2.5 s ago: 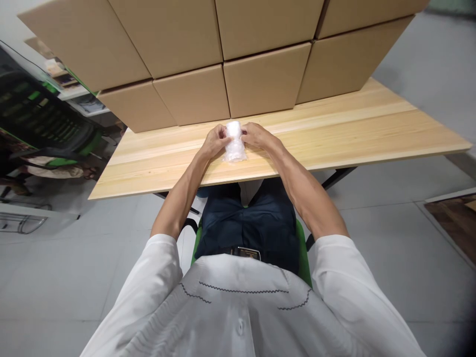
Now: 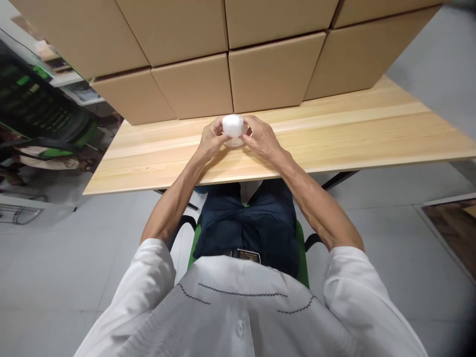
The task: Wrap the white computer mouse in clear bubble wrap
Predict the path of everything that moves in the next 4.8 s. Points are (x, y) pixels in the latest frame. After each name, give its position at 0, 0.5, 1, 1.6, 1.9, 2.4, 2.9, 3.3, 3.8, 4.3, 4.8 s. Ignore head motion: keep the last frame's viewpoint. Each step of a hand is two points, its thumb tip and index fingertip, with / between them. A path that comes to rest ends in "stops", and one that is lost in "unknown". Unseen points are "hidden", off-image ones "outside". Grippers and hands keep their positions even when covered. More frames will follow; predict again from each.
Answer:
left hand: (239, 134)/(231, 125) (232, 148)/(230, 136) (230, 115)/(231, 134) (231, 123)/(220, 146) (232, 127)/(219, 148) (229, 140)/(227, 148) (227, 146)/(228, 151) (228, 143)/(223, 153) (227, 143)/(223, 153) (227, 143)/(225, 149) (232, 139)/(226, 135)
right hand: (231, 139)/(233, 126) (234, 146)/(239, 141) (231, 140)/(237, 141) (239, 144)/(242, 145) (239, 145)/(242, 146) (240, 147)/(238, 146) (237, 147)/(243, 149) stops

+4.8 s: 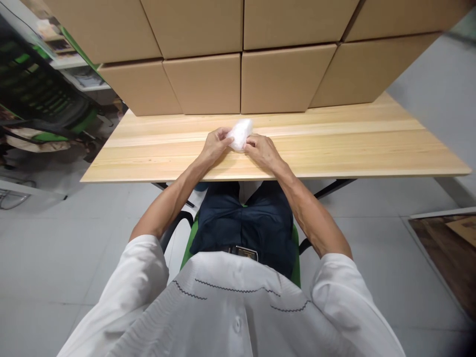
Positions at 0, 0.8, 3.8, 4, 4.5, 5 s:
white mouse in clear bubble wrap: (239, 134) (239, 132) (245, 108) stops
left hand: (239, 138)/(233, 134) (232, 150)/(229, 139) (248, 106)/(241, 109) (245, 112)/(238, 110) (244, 103)/(234, 109) (249, 108)/(239, 108)
right hand: (245, 147)/(250, 151) (241, 145)/(248, 146) (247, 110)/(246, 111) (250, 113)/(248, 110) (249, 110)/(246, 113) (248, 109)/(246, 110)

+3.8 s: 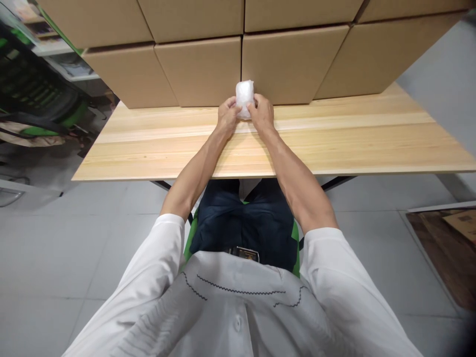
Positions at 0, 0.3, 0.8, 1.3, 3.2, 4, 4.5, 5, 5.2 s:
white mouse in clear bubble wrap: (245, 99) (244, 100) (244, 100) (245, 98) (240, 108) (237, 121) (226, 127) stops
left hand: (248, 98)/(241, 100) (245, 104)/(238, 102) (244, 94)/(233, 100) (249, 99)/(238, 99) (242, 109)/(236, 100) (240, 115)/(231, 107) (213, 85)/(220, 105) (204, 85)/(215, 99) (199, 84)/(213, 97)

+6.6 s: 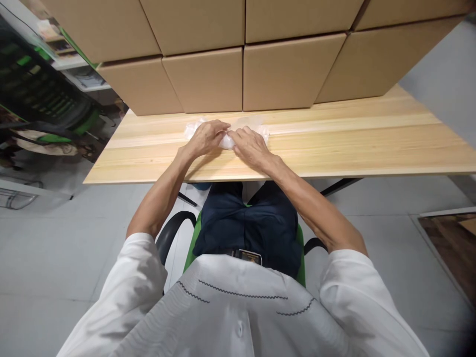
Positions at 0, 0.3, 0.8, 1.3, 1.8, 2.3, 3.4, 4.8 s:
white mouse in clear bubble wrap: (227, 139) (231, 141) (231, 146) (232, 146) (235, 143) (236, 142) (230, 142) (241, 142)
left hand: (226, 137)/(230, 131) (227, 136)/(229, 132) (225, 142)/(231, 145) (229, 155)/(230, 146) (229, 148)/(222, 149) (222, 138)/(220, 145) (208, 136)/(207, 142) (231, 150)/(236, 136)
right hand: (237, 145)/(227, 137) (239, 146)/(229, 140) (240, 146)/(231, 144) (242, 150)/(239, 147) (245, 144)/(251, 141) (251, 131)/(252, 138) (254, 129)/(255, 134) (279, 120)/(275, 122)

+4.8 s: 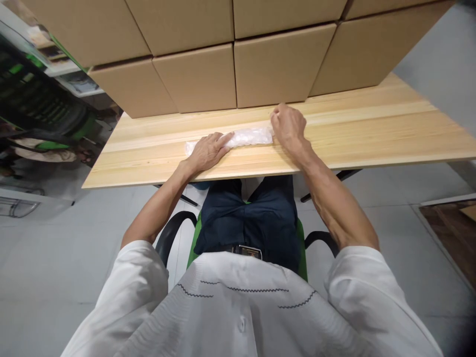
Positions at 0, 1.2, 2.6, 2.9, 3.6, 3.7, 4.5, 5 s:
white mouse in clear bubble wrap: (237, 139) (223, 144) (237, 139) (235, 139) (241, 121) (242, 119) (243, 106) (244, 106)
left hand: (227, 148)/(231, 133) (205, 153)/(207, 147) (243, 133)/(231, 131) (237, 134)/(231, 129) (237, 99)/(238, 120) (242, 104)/(239, 120) (253, 112)/(243, 112) (251, 109)/(241, 116)
right hand: (273, 115)/(269, 117) (232, 151)/(229, 140) (244, 153)/(234, 130) (244, 148)/(232, 133) (238, 130)/(240, 128) (238, 127)/(242, 128) (243, 117)/(248, 114) (243, 118)/(249, 115)

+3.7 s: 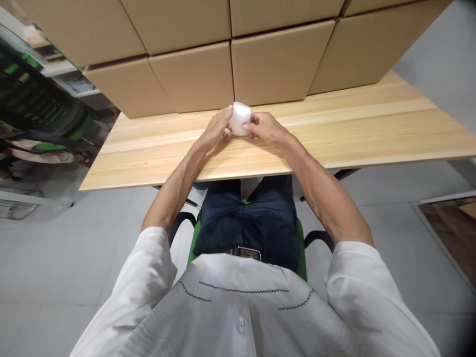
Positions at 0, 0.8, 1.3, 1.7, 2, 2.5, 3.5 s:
white mouse in clear bubble wrap: (240, 119) (241, 105) (242, 105) (242, 105) (241, 108) (238, 105) (233, 106)
left hand: (240, 103)/(237, 120) (252, 111)/(241, 111) (249, 108)/(240, 116) (248, 111)/(238, 117) (245, 111)/(237, 118) (239, 104)/(235, 115) (239, 101)/(233, 113)
right hand: (236, 127)/(240, 127) (242, 117)/(246, 114) (241, 118)/(247, 115) (242, 120)/(244, 118) (243, 122)/(245, 122) (232, 117)/(241, 124) (232, 111)/(237, 111)

